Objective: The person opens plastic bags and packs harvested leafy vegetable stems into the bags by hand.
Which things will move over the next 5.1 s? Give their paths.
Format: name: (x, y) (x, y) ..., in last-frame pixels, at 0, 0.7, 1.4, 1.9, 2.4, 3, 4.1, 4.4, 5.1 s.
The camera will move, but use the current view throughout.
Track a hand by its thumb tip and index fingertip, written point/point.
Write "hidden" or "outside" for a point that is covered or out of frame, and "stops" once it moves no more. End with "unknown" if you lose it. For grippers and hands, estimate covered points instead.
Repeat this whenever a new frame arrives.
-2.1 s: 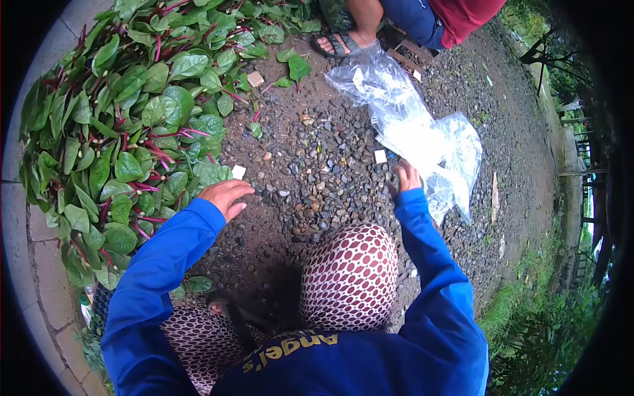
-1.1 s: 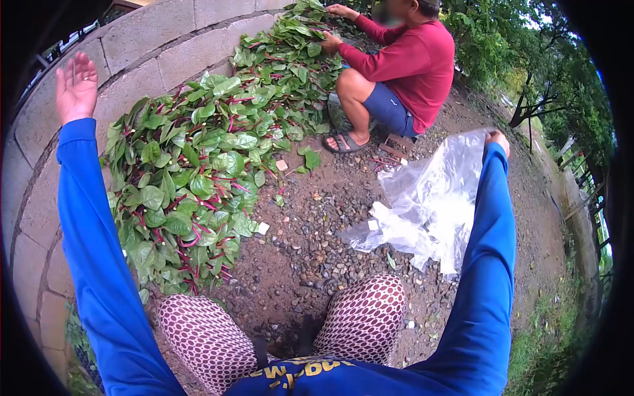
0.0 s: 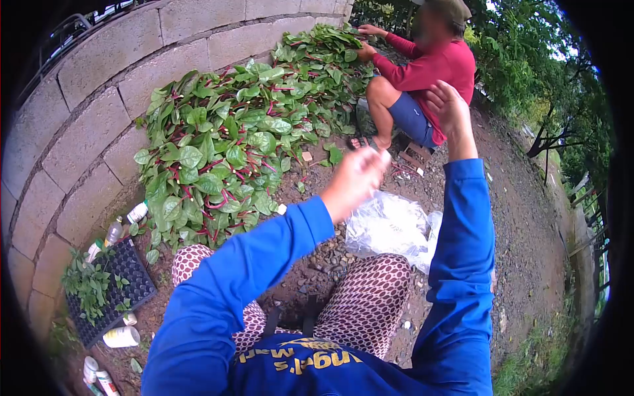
clear plastic bag: (386, 224) (386, 224) (386, 224) (386, 224) (373, 213) (332, 240) (329, 225) (344, 232) (381, 214)
left hand: (386, 159)/(384, 169) (143, 96)/(139, 104) (170, 95)/(183, 91) (282, 105)/(282, 102) (329, 229)/(330, 223) (251, 279)/(246, 271) (320, 195)/(309, 183) (293, 253)/(286, 260) (365, 212)/(383, 220)
right hand: (444, 84)/(437, 80) (193, 395)/(196, 378) (218, 307)/(218, 299) (413, 226)/(432, 230) (368, 248)/(362, 241) (404, 224)/(403, 225) (359, 181)/(360, 179) (421, 193)/(421, 191) (378, 158)/(374, 147)

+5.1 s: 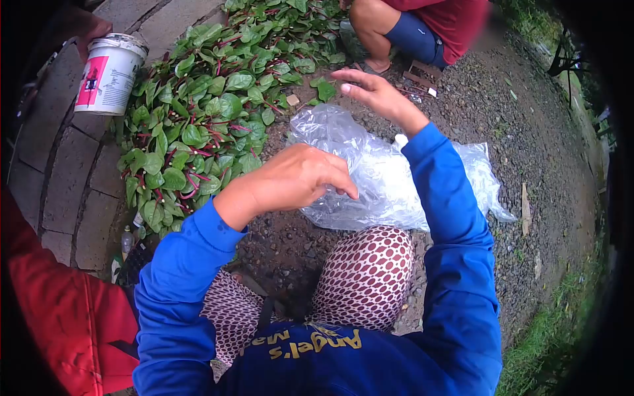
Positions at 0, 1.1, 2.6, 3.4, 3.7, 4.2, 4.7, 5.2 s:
clear plastic bag: (362, 173) (290, 187) (285, 173) (301, 189) (305, 193) (313, 177) (333, 129) (277, 158)
left hand: (323, 186)/(352, 194) (249, 126)/(242, 105) (249, 129)/(247, 120) (260, 136)/(262, 137) (273, 172)/(275, 169) (307, 121)/(289, 83) (221, 124)/(222, 119) (230, 91)/(236, 75)
right hand: (343, 92)/(337, 77) (260, 141)/(260, 133) (250, 106)/(247, 99) (261, 120)/(261, 113) (471, 113)/(473, 113) (323, 133)/(322, 101) (450, 58)/(461, 36) (207, 78)/(195, 68)

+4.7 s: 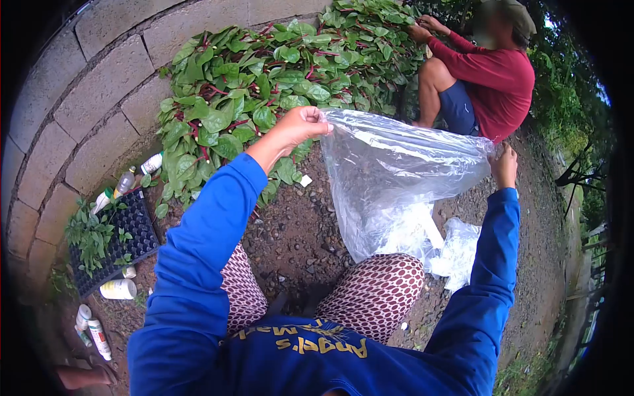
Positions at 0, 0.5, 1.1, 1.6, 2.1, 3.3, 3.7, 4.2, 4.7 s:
clear plastic bag: (391, 173) (353, 173) (332, 217) (351, 179) (295, 153) (378, 133) (368, 173) (358, 189) (393, 209)
left hand: (332, 128)/(331, 124) (378, 115)/(383, 105) (387, 134)/(388, 131) (338, 95)/(347, 96) (228, 82)/(231, 79) (366, 181)/(361, 170) (392, 229)/(394, 201) (387, 225)/(384, 218) (331, 194)/(335, 195)
right hand: (493, 157)/(507, 144) (393, 103)/(389, 90) (403, 125)/(408, 116) (490, 267)/(494, 269) (377, 262)/(393, 241) (418, 262)/(433, 249) (415, 211)/(413, 206) (397, 201)/(400, 198) (500, 228)/(489, 222)

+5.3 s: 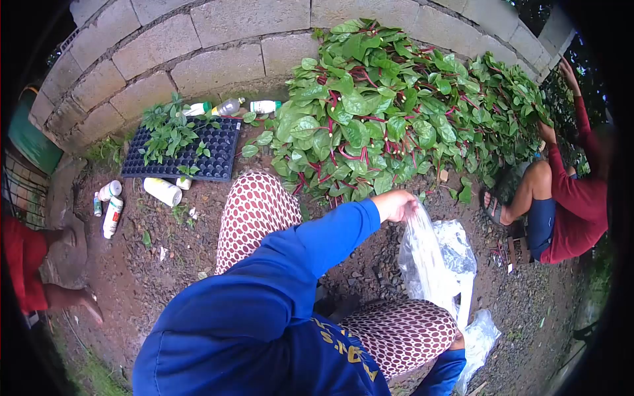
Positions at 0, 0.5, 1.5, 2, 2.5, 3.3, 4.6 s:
clear plastic bag: (431, 259) (439, 268) (412, 260) (425, 272) (428, 248) (404, 231) (404, 231)
left hand: (418, 198)/(421, 202) (411, 249)/(417, 248) (384, 206)/(389, 202) (406, 228)/(408, 232) (406, 206)/(409, 200) (421, 191)/(421, 186) (329, 68)/(324, 70)
right hand: (447, 333)/(447, 327) (478, 316)/(476, 309) (425, 315)/(428, 306) (447, 314)/(450, 312) (449, 289)/(452, 283) (564, 179)/(553, 152) (358, 34)/(381, 16)

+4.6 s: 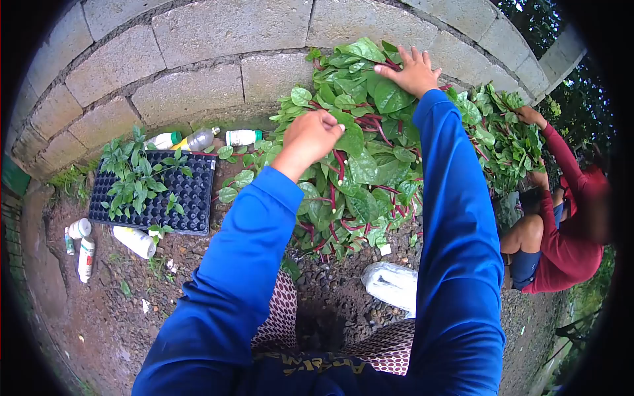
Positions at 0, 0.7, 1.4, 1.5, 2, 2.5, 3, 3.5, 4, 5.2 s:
bunch of leafy red-stemmed greens: (376, 81) (374, 88) (358, 135) (354, 138) (343, 131) (352, 124) (333, 128) (334, 117) (318, 113) (237, 118)
left hand: (341, 128)/(332, 126) (358, 85)/(333, 83) (348, 150)/(337, 132) (340, 148)/(335, 136) (338, 131)/(333, 119) (350, 123)/(347, 110) (348, 132)/(357, 135) (337, 126)/(345, 123) (306, 111)/(330, 106) (250, 105)/(258, 102)
right hand: (377, 73)/(404, 49) (395, 82)/(405, 72) (392, 162)/(414, 122) (383, 165)/(412, 120) (367, 168)/(375, 154) (369, 165)/(372, 157) (355, 159)/(358, 154) (411, 107)/(413, 105) (343, 122)/(349, 122) (386, 129)/(385, 94)

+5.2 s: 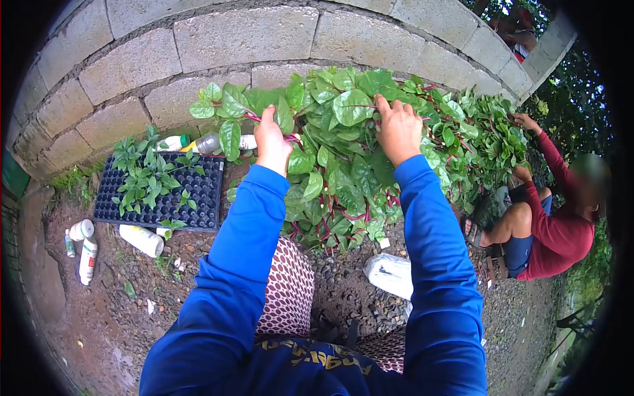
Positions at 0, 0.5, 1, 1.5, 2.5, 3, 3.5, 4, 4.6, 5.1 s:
bunch of leafy red-stemmed greens: (256, 117) (291, 115) (276, 112) (285, 130) (300, 134) (311, 137) (283, 134) (306, 134) (304, 142) (308, 138)
left hand: (270, 105)/(276, 104) (311, 114)/(316, 117) (288, 115)/(301, 116) (306, 132)/(316, 131) (307, 134)/(317, 136) (327, 134)/(339, 138) (310, 135)/(312, 137) (336, 128)/(344, 148) (331, 146)/(326, 141) (336, 146)/(327, 139)
right hand: (383, 125)/(382, 96) (387, 139)/(389, 112) (456, 96)/(454, 96) (383, 137)/(390, 137) (368, 122)/(380, 122) (354, 156)/(361, 154) (378, 136)/(386, 132) (370, 124)/(373, 120) (385, 124)/(387, 119) (388, 95)/(389, 96)

